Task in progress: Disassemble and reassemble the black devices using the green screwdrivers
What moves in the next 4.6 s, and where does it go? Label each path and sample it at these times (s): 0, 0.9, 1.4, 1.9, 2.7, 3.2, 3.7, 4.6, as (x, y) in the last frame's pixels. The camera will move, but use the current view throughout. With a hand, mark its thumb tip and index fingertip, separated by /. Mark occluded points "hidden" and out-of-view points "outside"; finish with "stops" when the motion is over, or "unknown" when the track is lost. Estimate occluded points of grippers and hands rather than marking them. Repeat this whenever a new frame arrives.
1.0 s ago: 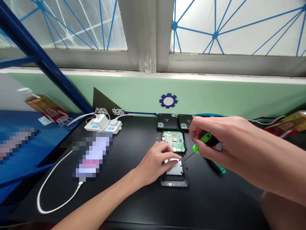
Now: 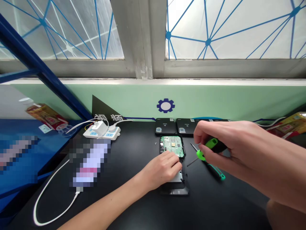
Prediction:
green and black screwdriver: (207, 148) (217, 148) (214, 148) (211, 150) (201, 158) (196, 161) (192, 163) (194, 160)
left hand: (181, 166)/(178, 169) (181, 164)/(176, 167) (152, 135)/(153, 135) (156, 144)/(155, 148) (177, 180)/(180, 164) (172, 182)/(171, 171) (172, 180)/(169, 173) (174, 182)/(169, 175)
right hand: (202, 145)/(210, 153) (211, 144)/(216, 150) (207, 144)/(214, 145) (204, 147)/(209, 150) (188, 157)/(200, 162) unknown

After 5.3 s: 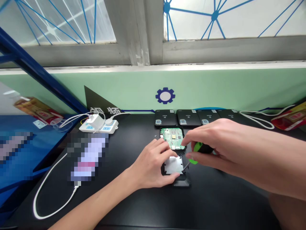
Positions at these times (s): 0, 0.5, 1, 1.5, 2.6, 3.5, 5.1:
left hand: (178, 171)/(176, 159) (176, 172)/(173, 162) (175, 172)/(173, 162) (170, 155)/(168, 161) (173, 174)/(174, 160) (174, 174)/(174, 162) (172, 173)/(169, 165)

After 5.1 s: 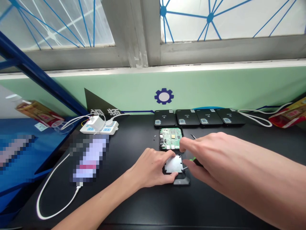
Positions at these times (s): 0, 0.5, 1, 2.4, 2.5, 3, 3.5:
left hand: (172, 172)/(169, 165) (173, 174)/(170, 165) (173, 173)/(170, 165) (174, 173)/(175, 159) (175, 174)/(177, 158) (176, 173)/(180, 170) (177, 173)/(178, 171)

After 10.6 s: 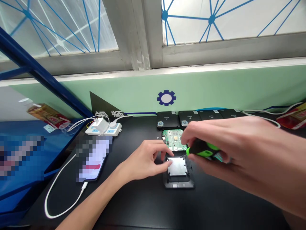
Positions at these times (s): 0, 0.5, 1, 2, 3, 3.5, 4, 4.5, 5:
green and black screwdriver: (199, 149) (175, 152) (175, 150) (174, 151) (172, 150) (170, 149) (170, 153) (170, 156) (176, 155)
left hand: (171, 165)/(173, 154) (174, 177)/(168, 165) (173, 177)/(164, 166) (174, 176)/(165, 167) (174, 177)/(168, 170) (173, 177)/(167, 168) (174, 177)/(170, 165) (173, 178)/(163, 169) (169, 171)/(165, 171)
right hand: (197, 153)/(195, 149) (171, 159)/(181, 160) (173, 156)/(181, 159) (170, 157)/(177, 160) (165, 149)/(174, 158) (165, 151)/(174, 160) (168, 154)/(175, 160) (168, 158)/(175, 160) (171, 154)/(175, 159)

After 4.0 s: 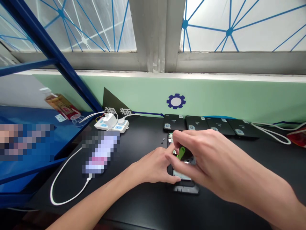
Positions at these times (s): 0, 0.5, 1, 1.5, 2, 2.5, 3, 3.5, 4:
green and black screwdriver: (182, 153) (183, 156) (188, 156) (187, 155) (187, 155) (188, 159) (189, 160) (193, 158) (221, 144)
left hand: (179, 180)/(175, 168) (177, 180)/(169, 170) (175, 173)/(171, 172) (174, 170)/(173, 173) (173, 171)/(173, 174) (174, 171)/(173, 174) (174, 171)/(173, 175) (176, 170)/(174, 173) (165, 145)/(166, 147)
right hand: (180, 154)/(187, 161) (180, 158)/(189, 161) (183, 155)/(188, 160) (178, 154)/(185, 159) (180, 154)/(187, 159) (182, 156)/(191, 164) (182, 158)/(186, 159) (185, 154)/(198, 166) (206, 141)/(208, 135)

